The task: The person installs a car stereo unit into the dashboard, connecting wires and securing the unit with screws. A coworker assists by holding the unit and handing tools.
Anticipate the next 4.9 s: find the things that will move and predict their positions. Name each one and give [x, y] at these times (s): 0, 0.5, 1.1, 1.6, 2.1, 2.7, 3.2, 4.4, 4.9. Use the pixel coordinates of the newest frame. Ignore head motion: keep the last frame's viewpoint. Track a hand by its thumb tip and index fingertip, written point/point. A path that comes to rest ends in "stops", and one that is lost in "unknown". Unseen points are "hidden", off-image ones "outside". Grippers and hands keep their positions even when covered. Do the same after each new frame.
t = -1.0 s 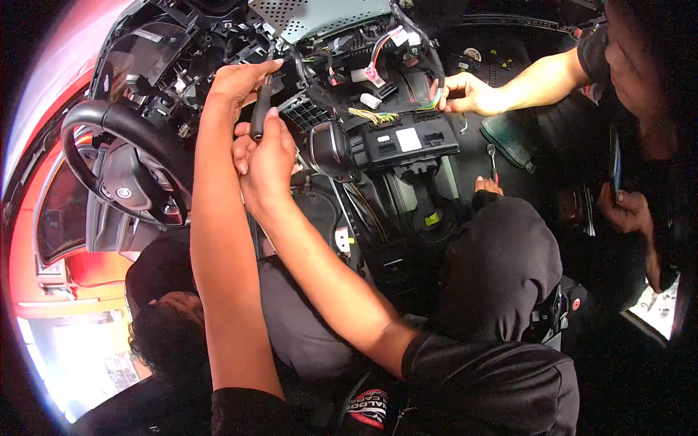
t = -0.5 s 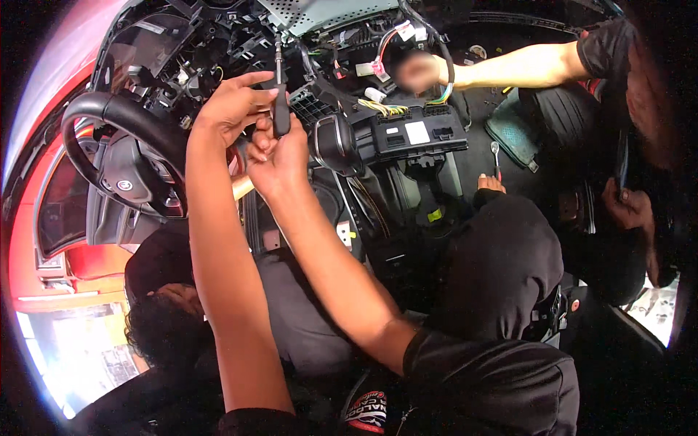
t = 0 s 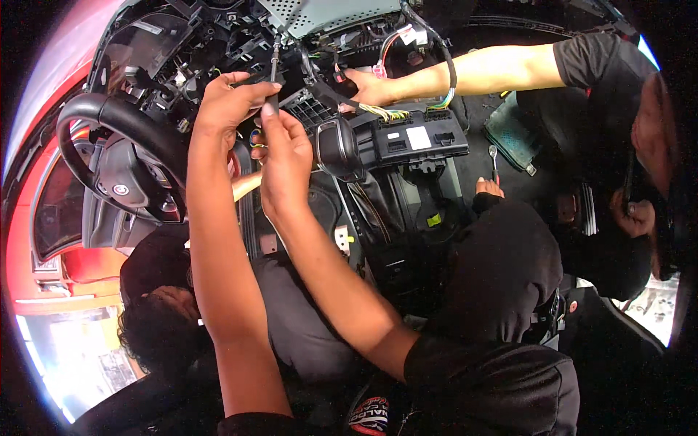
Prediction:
left hand: [278, 86]/[247, 77] [277, 83]/[280, 81] [282, 86]/[253, 83] [244, 96]/[261, 120] [262, 98]/[281, 103] [259, 116]/[273, 107] [236, 91]/[261, 101] [270, 85]/[274, 79] [265, 84]/[268, 78]
right hand: [279, 109]/[270, 114] [291, 107]/[272, 104] [280, 113]/[267, 112] [284, 115]/[295, 99] [287, 102]/[273, 107] [279, 98]/[272, 104] [277, 103]/[276, 106] [274, 108]/[271, 105] [262, 117]/[264, 111]

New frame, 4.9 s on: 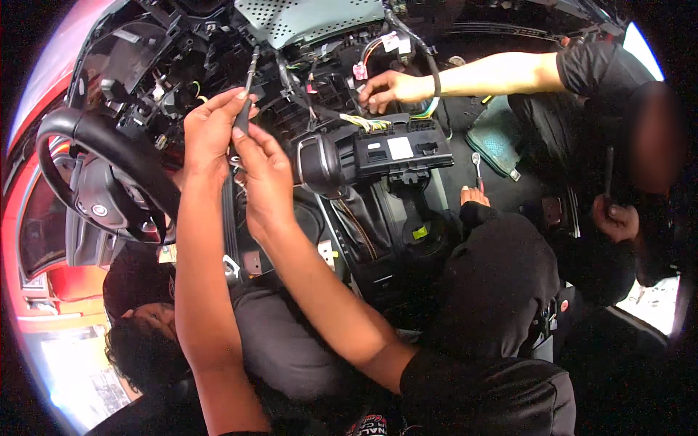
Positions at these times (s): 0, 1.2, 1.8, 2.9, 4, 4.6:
left hand: [244, 96]/[247, 90] [239, 99]/[254, 95] [246, 99]/[252, 95] [219, 101]/[229, 100] [254, 89]/[260, 93] [247, 93]/[255, 96]
right hand: [241, 131]/[243, 125] [244, 129]/[235, 126] [242, 132]/[248, 133] [454, 99]/[442, 102] [227, 177]/[244, 132] [394, 145]/[367, 108]

